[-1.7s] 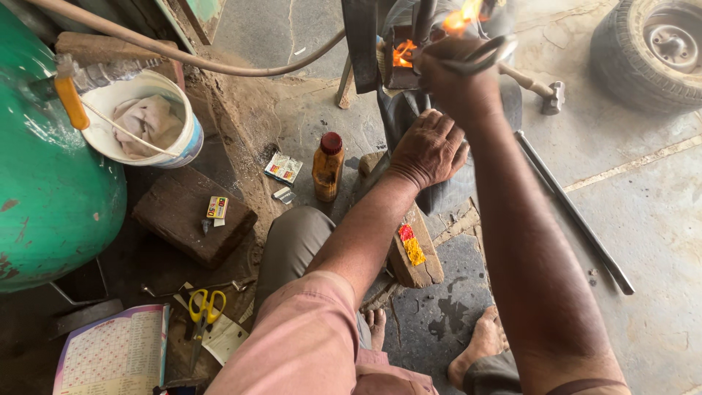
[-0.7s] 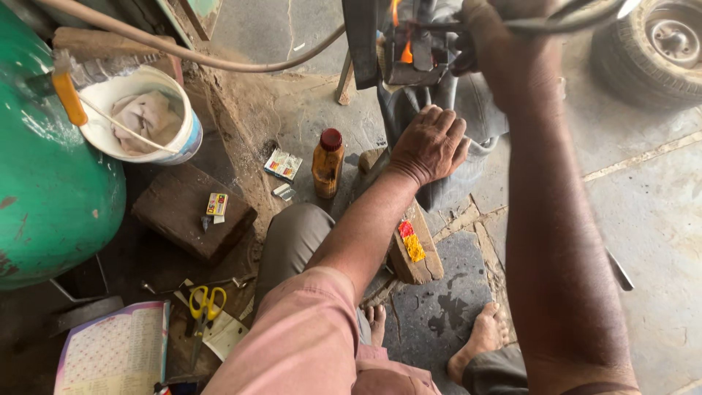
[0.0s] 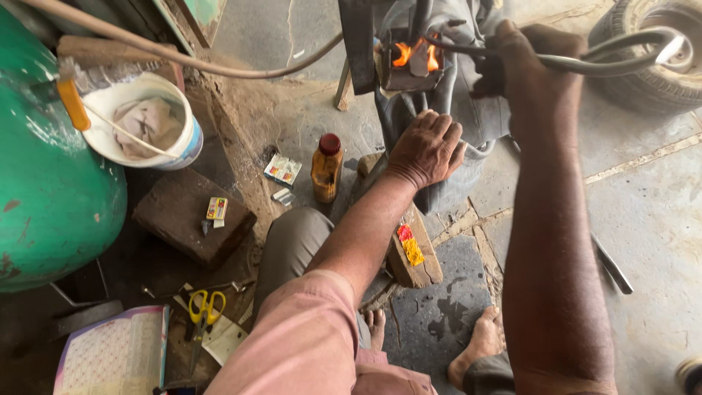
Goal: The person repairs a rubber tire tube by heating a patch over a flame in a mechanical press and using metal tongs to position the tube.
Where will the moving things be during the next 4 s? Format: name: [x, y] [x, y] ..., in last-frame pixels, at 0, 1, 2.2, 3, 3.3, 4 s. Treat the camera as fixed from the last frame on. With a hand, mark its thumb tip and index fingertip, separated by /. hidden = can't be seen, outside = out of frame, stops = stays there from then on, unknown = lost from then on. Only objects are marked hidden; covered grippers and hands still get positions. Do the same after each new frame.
metal tongs with looped handle: [548, 61] [520, 64] [573, 38] [564, 88] [669, 187] [650, 315]
right hand: [502, 30]/[489, 42] [492, 40]/[476, 52] [526, 15]/[515, 27] [535, 55]/[519, 64] [629, 167]/[622, 161] [625, 304]/[631, 297]

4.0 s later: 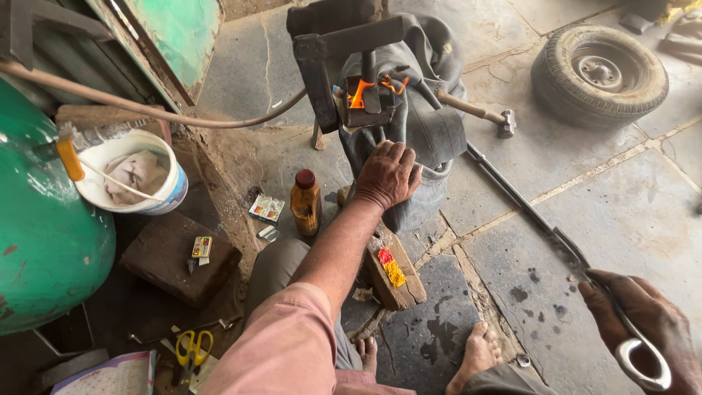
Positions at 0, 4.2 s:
metal tongs with looped handle: [609, 298] [562, 311]
right hand: [584, 291]/[592, 285] [543, 314]/[548, 299]

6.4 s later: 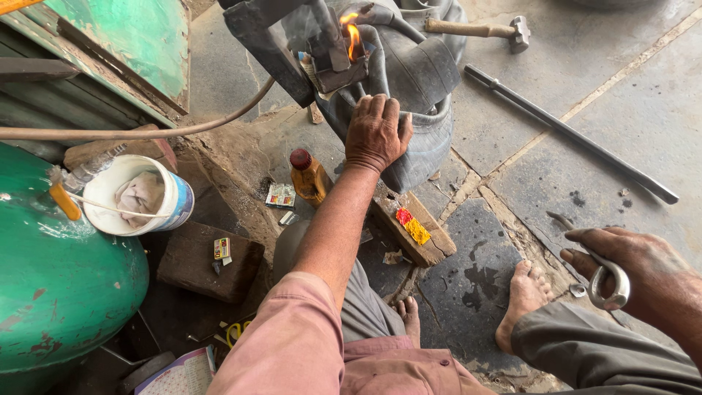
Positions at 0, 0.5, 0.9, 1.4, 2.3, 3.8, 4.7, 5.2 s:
metal tongs with looped handle: [592, 255] [592, 252] [587, 250] [585, 250] [576, 243] [564, 275] [576, 265] [569, 259]
right hand: [568, 262]/[575, 243] [565, 260]/[576, 243] [561, 260]/[569, 241] [562, 261]/[569, 243] [557, 250]/[556, 229] [553, 297]/[548, 253] [553, 279]/[552, 252] [553, 269]/[552, 253]

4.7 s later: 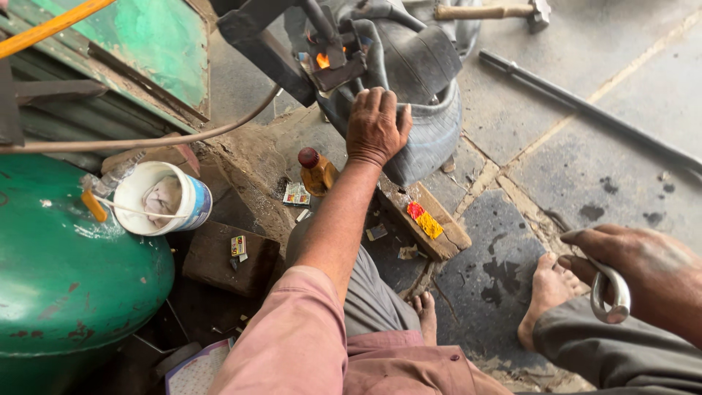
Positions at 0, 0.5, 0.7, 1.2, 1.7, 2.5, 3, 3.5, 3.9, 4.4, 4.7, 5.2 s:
metal tongs with looped handle: [592, 261] [587, 255] [587, 253] [585, 253] [587, 252] [584, 252] [585, 251] [584, 251] [586, 252] [585, 250] [596, 233] [474, 47]
right hand: [567, 276]/[567, 248] [568, 266]/[569, 250] [568, 265]/[569, 248] [566, 266]/[568, 248] [567, 266]/[570, 249] [563, 265]/[569, 247] [561, 261]/[569, 245] [560, 261]/[568, 246] [563, 262]/[570, 246] [564, 262]/[570, 247] [571, 242]/[573, 227] [476, 44]/[472, 42]

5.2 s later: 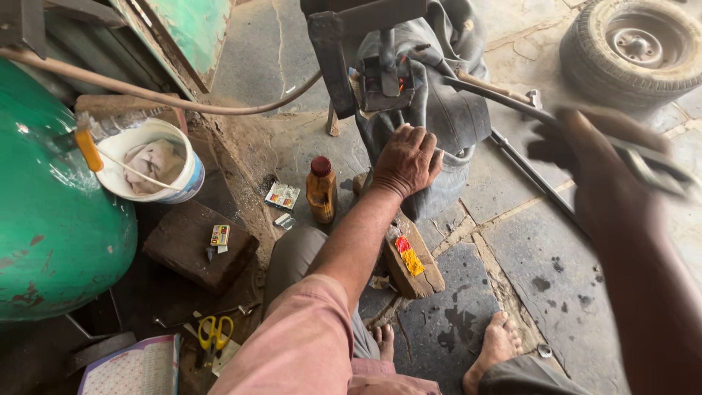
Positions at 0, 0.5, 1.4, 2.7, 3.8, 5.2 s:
metal tongs with looped handle: [565, 126] [463, 71] [454, 73] [446, 60] [418, 50] [441, 74]
right hand: [573, 126]/[558, 121] [457, 53]/[454, 64] [431, 60]/[426, 78] [428, 49]/[431, 65] [398, 47]/[402, 63] [422, 62]/[426, 74]

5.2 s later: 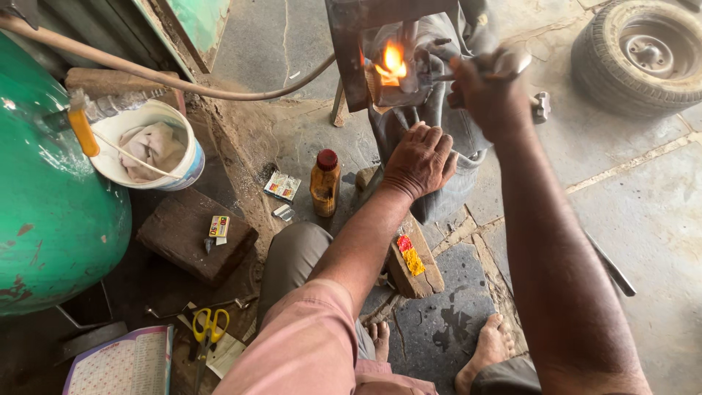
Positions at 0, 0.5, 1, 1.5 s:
metal tongs with looped handle: [472, 76] [493, 85] [495, 54] [457, 64]
right hand: [454, 60]/[456, 74] [482, 63]/[470, 72] [482, 35]/[481, 49] [432, 47]/[435, 72]

